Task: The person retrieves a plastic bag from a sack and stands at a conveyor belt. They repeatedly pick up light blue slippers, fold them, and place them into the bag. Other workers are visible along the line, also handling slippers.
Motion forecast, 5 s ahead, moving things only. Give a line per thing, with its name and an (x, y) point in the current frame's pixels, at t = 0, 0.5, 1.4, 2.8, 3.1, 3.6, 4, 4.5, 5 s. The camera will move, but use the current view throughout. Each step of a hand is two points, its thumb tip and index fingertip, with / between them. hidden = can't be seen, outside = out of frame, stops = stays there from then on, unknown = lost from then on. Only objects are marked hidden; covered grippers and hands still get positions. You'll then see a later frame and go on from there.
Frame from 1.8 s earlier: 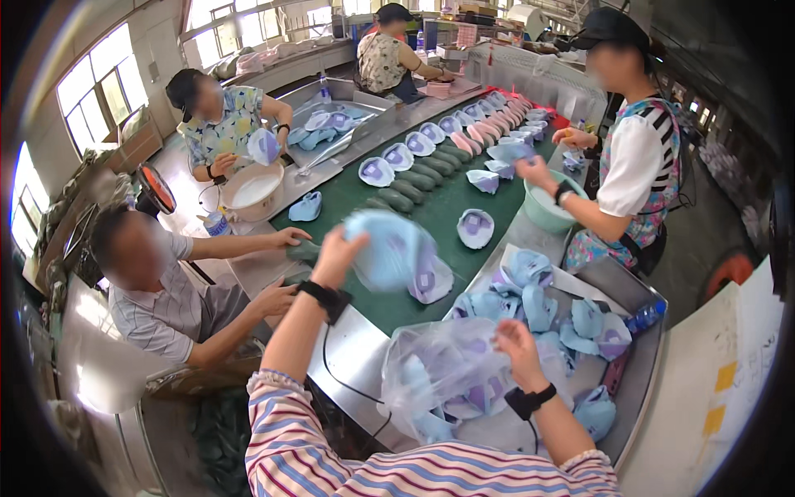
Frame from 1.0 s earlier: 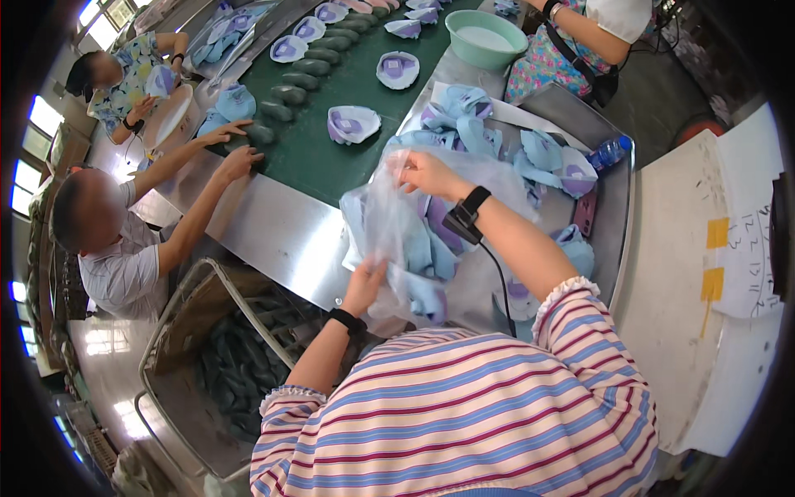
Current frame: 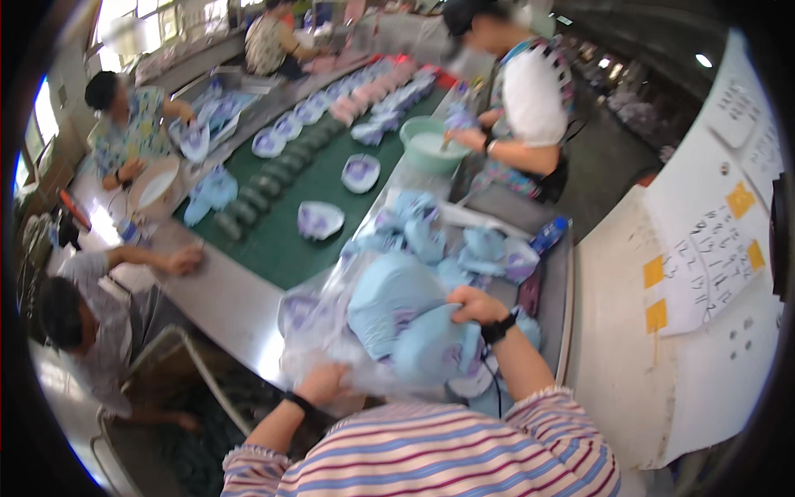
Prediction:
clear plastic bag: (342, 342) (361, 326) (362, 342) (369, 352) (369, 352) (369, 352) (369, 352) (366, 336) (358, 317)
bunch of light blue shoe uppers: (410, 319) (542, 222) (553, 150) (352, 291) (346, 273) (357, 256) (229, 233) (234, 157) (234, 157)
left hand: (350, 388)/(349, 372) (359, 393)/(364, 380) (380, 379)/(382, 372) (335, 310)/(326, 281) (318, 269)/(330, 262) (335, 254)/(336, 252) (213, 215)/(215, 220) (349, 340)/(359, 336) (344, 328)/(351, 299)
right hand: (451, 322)/(444, 318) (528, 262)/(521, 257) (520, 198)/(525, 189) (382, 266)/(374, 262) (414, 267)/(412, 272) (421, 251)/(420, 248) (397, 332)/(392, 331) (388, 342)/(381, 338) (394, 288)/(390, 262)

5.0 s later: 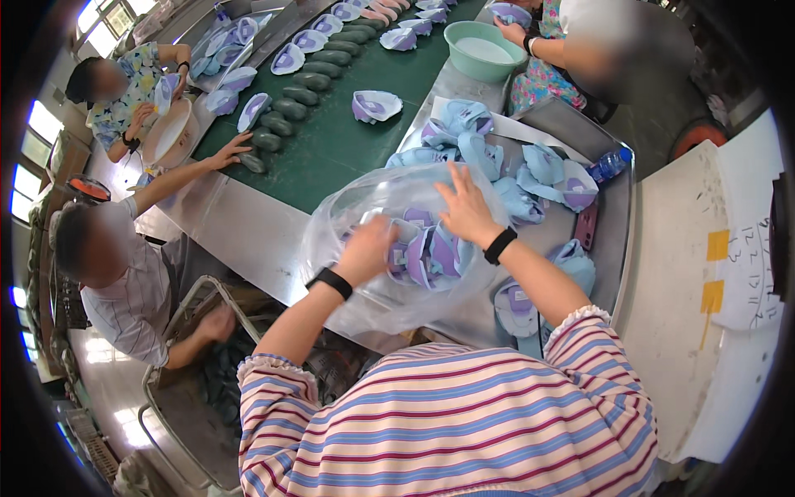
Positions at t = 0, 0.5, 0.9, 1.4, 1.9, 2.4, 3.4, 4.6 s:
clear plastic bag: (404, 248) (432, 248) (430, 309) (430, 309) (430, 309) (430, 309) (430, 309) (389, 260)
bunch of blue and purple shoe uppers: hidden (476, 239) (461, 231) (575, 170) (539, 207) stops
stack of light blue shoe uppers: (420, 248) (420, 248) (424, 245) (372, 214) (417, 203) (425, 232) (481, 237) hidden
light blue shoe upper: hidden hidden hidden hidden hidden hidden (338, 250) (326, 236)
left hand: (388, 260)/(395, 228) (420, 270)/(448, 253) (412, 284)/(445, 258) (328, 239)/(354, 217) (379, 232)/(399, 206) (381, 243)/(399, 223) (455, 307)/(460, 280) (358, 245)/(363, 243)
right hand: (444, 213)/(439, 183) (517, 242)/(517, 233) (469, 247)/(477, 208) (573, 216)/(603, 185) (451, 261)/(469, 198) (444, 285)/(460, 219) (494, 245)/(505, 206) (443, 240)/(433, 235)

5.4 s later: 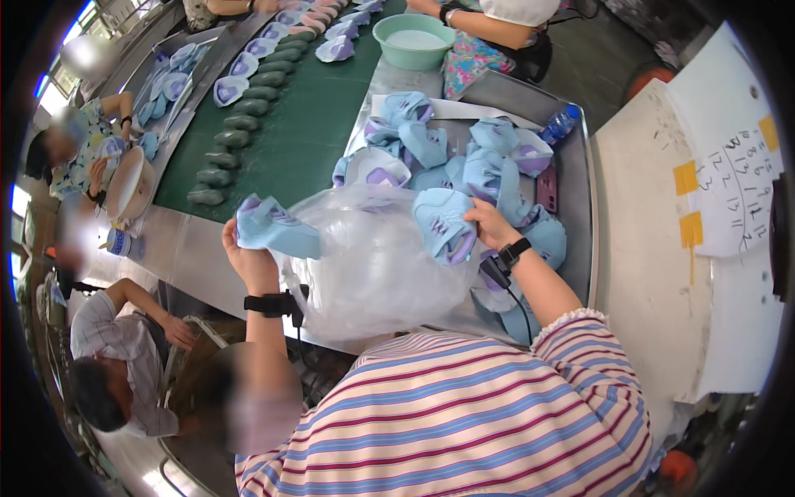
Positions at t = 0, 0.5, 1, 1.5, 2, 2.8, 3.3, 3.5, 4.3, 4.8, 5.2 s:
clear plastic bag: (379, 263) (379, 263) (379, 263) (379, 263) (354, 274) (363, 283) (331, 323) (345, 320) (366, 304) (330, 303) (329, 295)
light blue shoe upper: (276, 229) (286, 254) (341, 237) (163, 169) stops
light blue shoe upper: (445, 225) (440, 183) (440, 183) (440, 183) (440, 183) (440, 183) (440, 183) (440, 183) (440, 183) hidden hidden
left hand: (257, 225)/(249, 221) (319, 231)/(321, 213) (302, 240)/(324, 235) (222, 193)/(220, 189) (321, 277)/(302, 258) (337, 319)/(315, 292) (238, 362)/(242, 364) (245, 338)/(231, 317) (298, 317)/(295, 306) (354, 329)/(312, 289) (329, 290)/(327, 281)
right hand: (465, 212)/(454, 200) (394, 190)/(398, 142) (369, 228)/(373, 220) (419, 232)/(419, 207) (300, 263)/(297, 255) (404, 288)/(376, 251) (345, 312)/(337, 304) (372, 272)/(358, 254) (385, 260)/(372, 245) (363, 193)/(358, 124) (341, 314)/(308, 294)

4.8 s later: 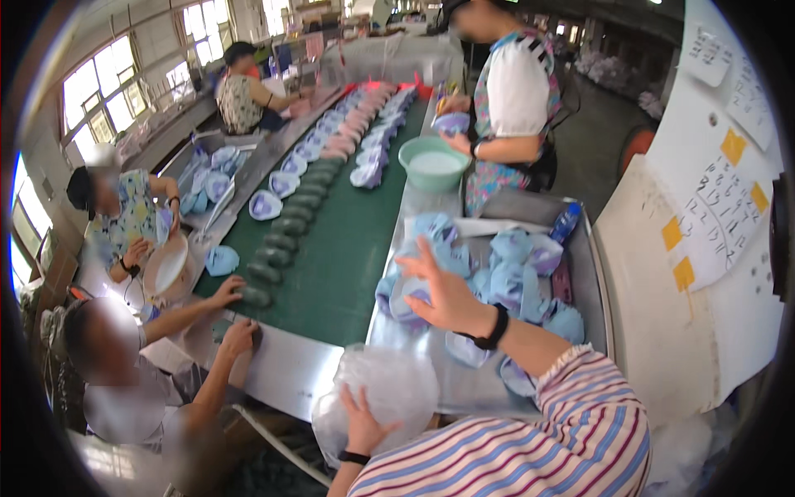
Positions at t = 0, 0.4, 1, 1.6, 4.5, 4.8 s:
clear plastic bag: (376, 400) (374, 393) (430, 420) (605, 471) hidden hidden
left hand: (401, 421)/(363, 387) (373, 390)/(371, 383) (426, 431)/(437, 411) (598, 487)/(625, 479) (362, 409)/(346, 401) (342, 412)/(324, 406)
right hand: (422, 304)/(421, 251) (392, 407)/(362, 390) (435, 430)/(434, 391) outside/(635, 492) (443, 357)/(437, 342) (451, 352)/(444, 333)

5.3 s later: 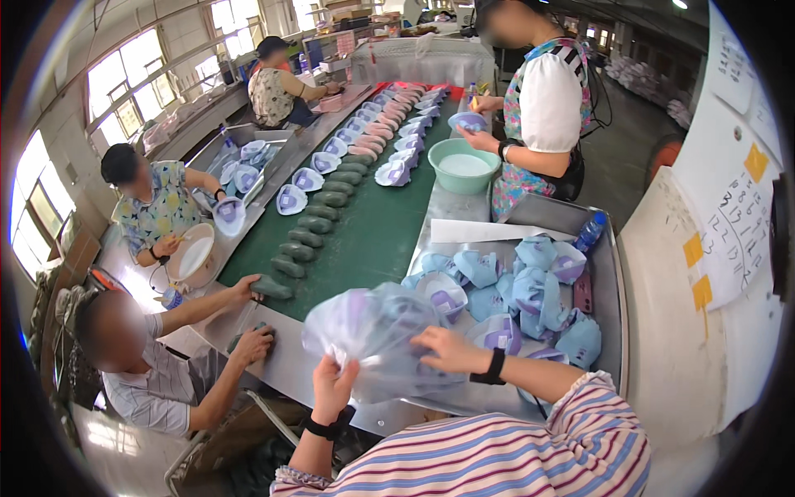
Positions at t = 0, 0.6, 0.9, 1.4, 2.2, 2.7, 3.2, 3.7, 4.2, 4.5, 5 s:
clear plastic bag full of shoe uppers: (379, 342) (386, 346) (391, 340) (408, 336) (430, 315) (425, 346) (427, 349) (415, 355) (419, 347) (418, 354) (375, 356)
left hand: (357, 362)/(353, 356) (393, 337)/(386, 312) (392, 340)/(389, 335) (376, 360)/(377, 311) (405, 335)/(369, 287) (417, 361)/(412, 348) (408, 369)/(417, 361) (402, 350)/(395, 344) (312, 339)/(310, 335) (309, 364)/(310, 365) (237, 352)/(243, 356)
right hand: (422, 359)/(411, 341) (554, 219)/(563, 196) (398, 336)/(393, 300) (425, 342)/(428, 342) (530, 275)/(516, 231) (703, 406)/(733, 400) (426, 191)/(432, 169) (461, 334)/(443, 312) (473, 313)/(479, 309) (625, 252)/(631, 225) (373, 392)/(346, 378)

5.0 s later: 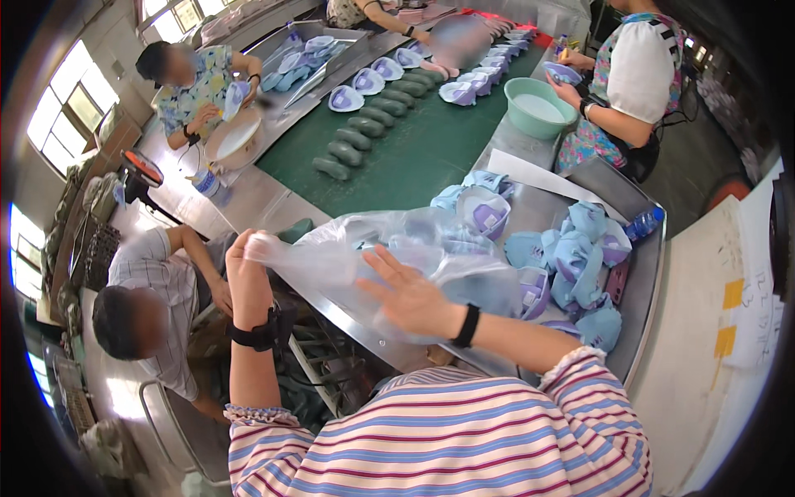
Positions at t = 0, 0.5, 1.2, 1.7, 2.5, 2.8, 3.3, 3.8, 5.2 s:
clear plastic bag full of shoe uppers: (404, 267) (429, 286) (419, 268) (435, 277) (448, 282) (450, 270) (437, 289) (439, 274) (450, 284)
bunch of light blue shoe uppers: hidden hidden hidden hidden hidden (437, 278) (437, 278) (424, 280) (516, 229)
left hand: (253, 234)/(259, 239) (293, 290)/(289, 248) (308, 282)/(301, 264) (415, 347)/(425, 339) (412, 321)/(397, 269) (389, 281)/(388, 269) (353, 269)/(354, 267) (410, 282)/(401, 272) (447, 214)/(447, 202)
right hand: (387, 308)/(364, 285) (523, 321)/(512, 286) (521, 269)/(519, 250) (498, 305)/(487, 292) (493, 261)/(485, 228) (506, 217)/(502, 216) (492, 226)/(487, 220) (429, 316)/(428, 282) (554, 227)/(544, 214)

